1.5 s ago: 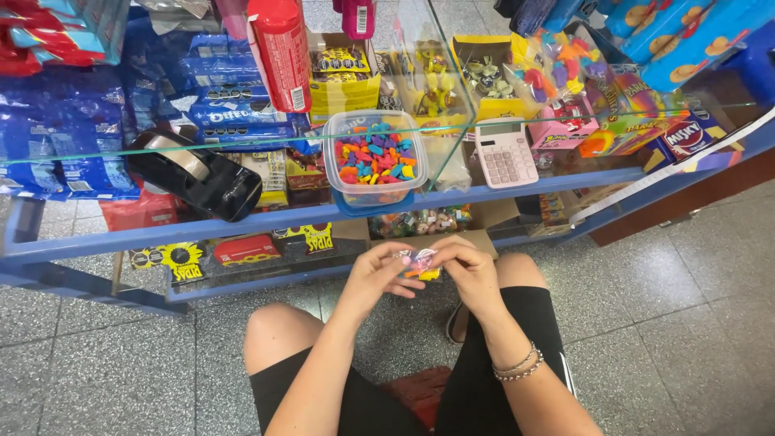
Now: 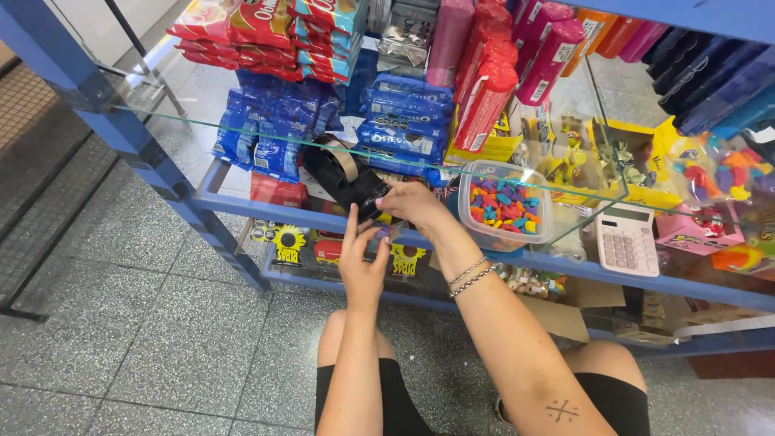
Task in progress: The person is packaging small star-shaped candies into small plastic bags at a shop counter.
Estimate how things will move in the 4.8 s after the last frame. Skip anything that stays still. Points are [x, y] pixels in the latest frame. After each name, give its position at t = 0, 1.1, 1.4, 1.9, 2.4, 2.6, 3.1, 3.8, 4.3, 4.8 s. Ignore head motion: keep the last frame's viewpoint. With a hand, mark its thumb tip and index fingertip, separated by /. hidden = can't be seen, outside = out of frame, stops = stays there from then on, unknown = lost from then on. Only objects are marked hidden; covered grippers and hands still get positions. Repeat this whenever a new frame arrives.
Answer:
small clear plastic bag of star candies: [383, 233] [443, 257] [449, 257] [451, 260] [475, 279] [498, 297] outside hidden hidden hidden
left hand: [384, 237]/[382, 231] [434, 260]/[431, 247] [441, 263]/[437, 248] [448, 263]/[445, 256] [473, 280]/[470, 268] [489, 299]/[488, 283] [480, 292]/[483, 283] [498, 285]/[503, 286] [567, 283]/[559, 249] [561, 276]/[552, 241]
right hand: [372, 201]/[376, 207] [451, 273]/[467, 242] [451, 267]/[466, 244] [459, 278]/[476, 246] [482, 294]/[485, 257] [510, 299]/[502, 287] outside [573, 269]/[572, 264] [565, 253]/[568, 251] [577, 258]/[577, 247]

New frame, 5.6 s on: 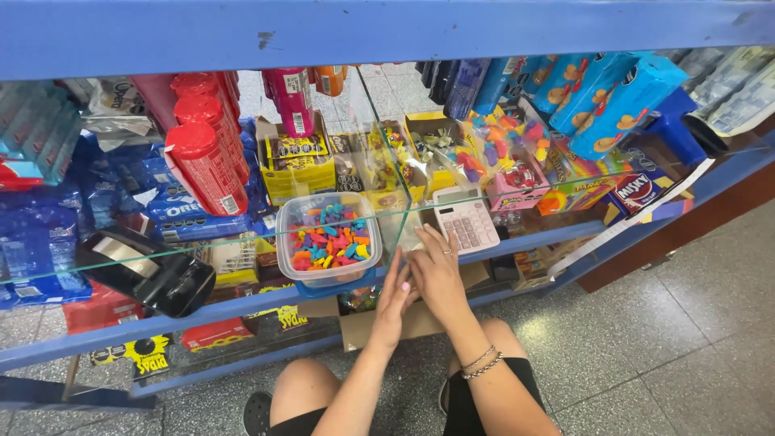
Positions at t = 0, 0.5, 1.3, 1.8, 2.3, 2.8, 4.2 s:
small clear plastic bag: hidden [438, 283] [393, 341] stops
left hand: [406, 282]/[396, 249] [419, 308]/[405, 267] [386, 343]/[383, 339] [385, 335]/[383, 328] [386, 335]/[385, 328] [386, 338]/[385, 330] [389, 335]/[391, 333]
right hand: [409, 261]/[409, 257] [448, 296]/[443, 287] [402, 332]/[403, 335] [408, 330]/[407, 330] [407, 328]/[406, 323] [405, 328]/[410, 330] [396, 337]/[398, 334]

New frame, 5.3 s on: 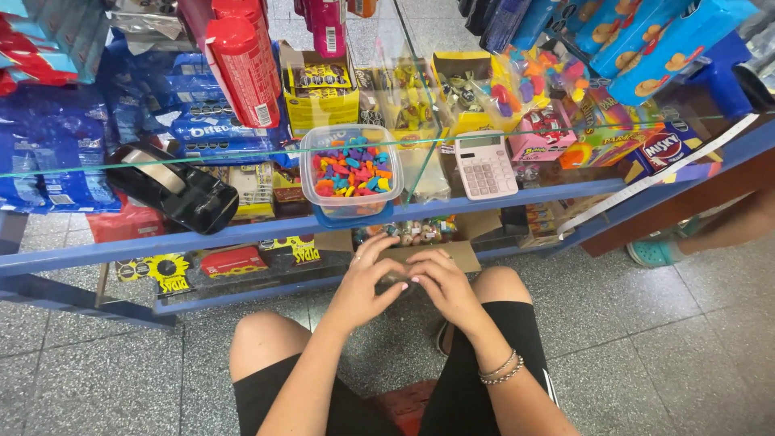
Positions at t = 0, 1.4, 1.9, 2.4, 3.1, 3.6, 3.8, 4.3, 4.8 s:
small clear plastic bag: [402, 277] [423, 362] [425, 382] [422, 395] [391, 328] [379, 284] [363, 260] [349, 243] [346, 244]
left hand: [403, 284]/[405, 274] [410, 349]/[411, 359] [394, 369]/[401, 386] [396, 393]/[410, 413] [383, 326]/[403, 273] [403, 307]/[410, 260] [383, 281]/[385, 251] [369, 260]/[367, 233] [363, 256]/[363, 230]
right hand: [414, 273]/[410, 277] [421, 317]/[432, 334] [424, 345]/[424, 359] [443, 393]/[433, 413] [408, 320]/[397, 325] [394, 269]/[378, 275] [386, 196]/[368, 183] [372, 152]/[361, 146] [374, 172]/[365, 163]

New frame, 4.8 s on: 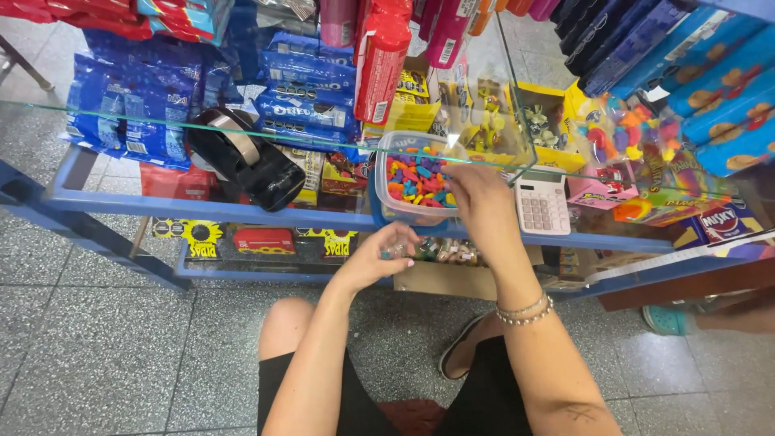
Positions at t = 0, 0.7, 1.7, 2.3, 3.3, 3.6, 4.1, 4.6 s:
left hand: [412, 265]/[418, 239] [404, 282]/[423, 232] [404, 279]/[425, 238] [402, 280]/[416, 245] [405, 267]/[418, 239] [401, 278]/[419, 241] stops
right hand: [446, 186]/[439, 175] [429, 177]/[430, 165] [401, 172]/[395, 168] [400, 238]/[396, 240] [395, 167]/[395, 157] [410, 168]/[411, 159] [411, 235]/[413, 229] [462, 197]/[456, 196]

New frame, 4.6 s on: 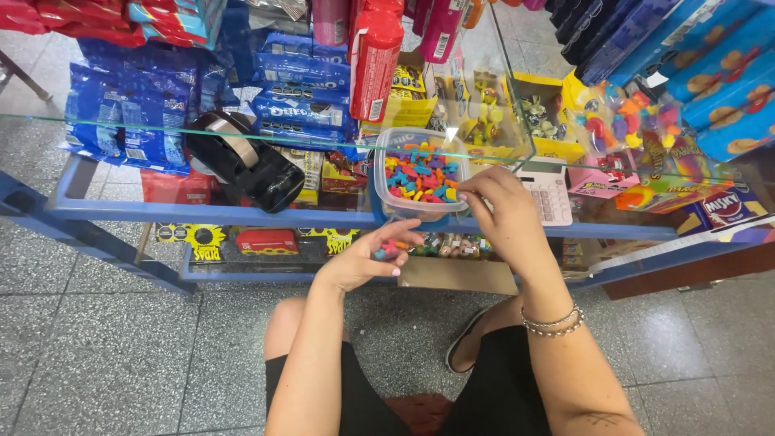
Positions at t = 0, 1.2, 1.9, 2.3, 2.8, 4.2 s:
small clear plastic bag: [389, 251] [391, 254] [421, 273] [443, 283] [455, 286] [452, 290]
left hand: [402, 278]/[417, 223] [403, 276]/[416, 235] [418, 273]/[433, 265] [437, 276]/[448, 269] [460, 300]/[457, 262] [444, 270]/[454, 268]
right hand: [462, 191]/[457, 190] [404, 229]/[405, 221] [439, 271]/[447, 265] [483, 263]/[488, 246] [455, 298]/[460, 271] [473, 279]/[468, 274]

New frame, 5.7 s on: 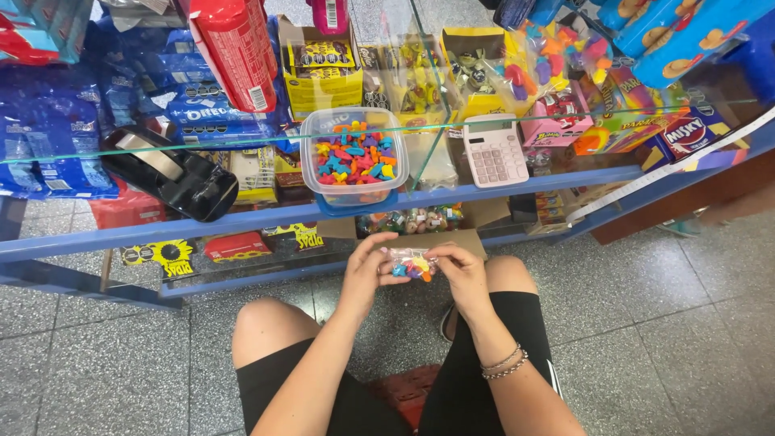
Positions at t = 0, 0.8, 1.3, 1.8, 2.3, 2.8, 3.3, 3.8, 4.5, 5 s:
small clear plastic bag: [411, 265] [410, 268] [316, 234] [242, 226] [237, 222] [239, 225] [265, 233] [317, 226] [325, 229] [339, 236]
left hand: [386, 252]/[396, 240] [406, 262]/[407, 256] [316, 238]/[314, 228] [235, 231]/[234, 225] [232, 225]/[231, 221] [234, 228]/[233, 223] [262, 232]/[259, 225] [310, 233]/[308, 220] [315, 231]/[313, 225] [342, 244]/[328, 220]
right hand: [433, 257]/[428, 253] [436, 260]/[421, 259] [351, 243]/[333, 231] [187, 174]/[201, 186] [204, 188]/[214, 193] [212, 192]/[216, 189] [269, 223]/[256, 211] [321, 240]/[332, 200] [324, 236]/[336, 210] [352, 227]/[345, 220]

